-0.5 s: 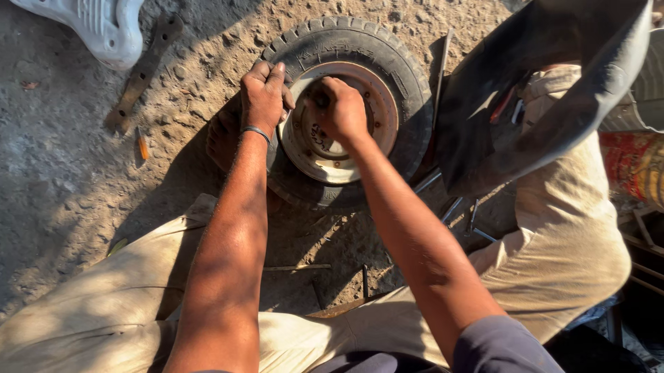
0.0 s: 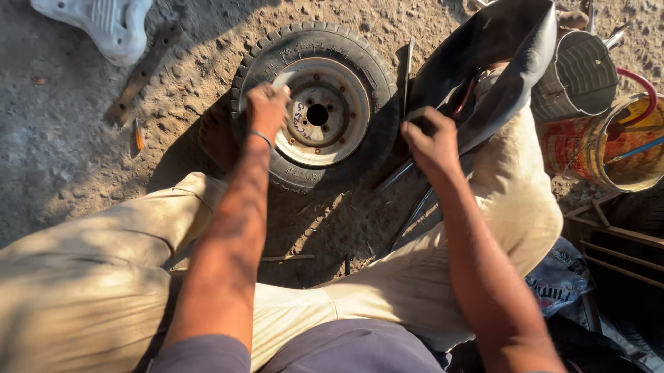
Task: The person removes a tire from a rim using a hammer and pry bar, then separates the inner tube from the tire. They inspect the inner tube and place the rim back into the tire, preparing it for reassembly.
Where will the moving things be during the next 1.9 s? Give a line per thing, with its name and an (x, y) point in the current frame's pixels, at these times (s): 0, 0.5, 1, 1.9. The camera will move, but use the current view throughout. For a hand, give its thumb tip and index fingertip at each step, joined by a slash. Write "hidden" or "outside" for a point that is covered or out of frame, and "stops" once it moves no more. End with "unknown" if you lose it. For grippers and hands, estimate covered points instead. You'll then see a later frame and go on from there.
small dark metal nuts and bolts: (422, 125) (360, 138) hidden hidden
left hand: (289, 87)/(287, 99) (343, 104)/(355, 118) (222, 48)/(222, 48) (389, 59)/(391, 45)
right hand: (400, 122)/(403, 120) (365, 142)/(359, 131) (394, 118)/(396, 111) (419, 80)/(411, 47)

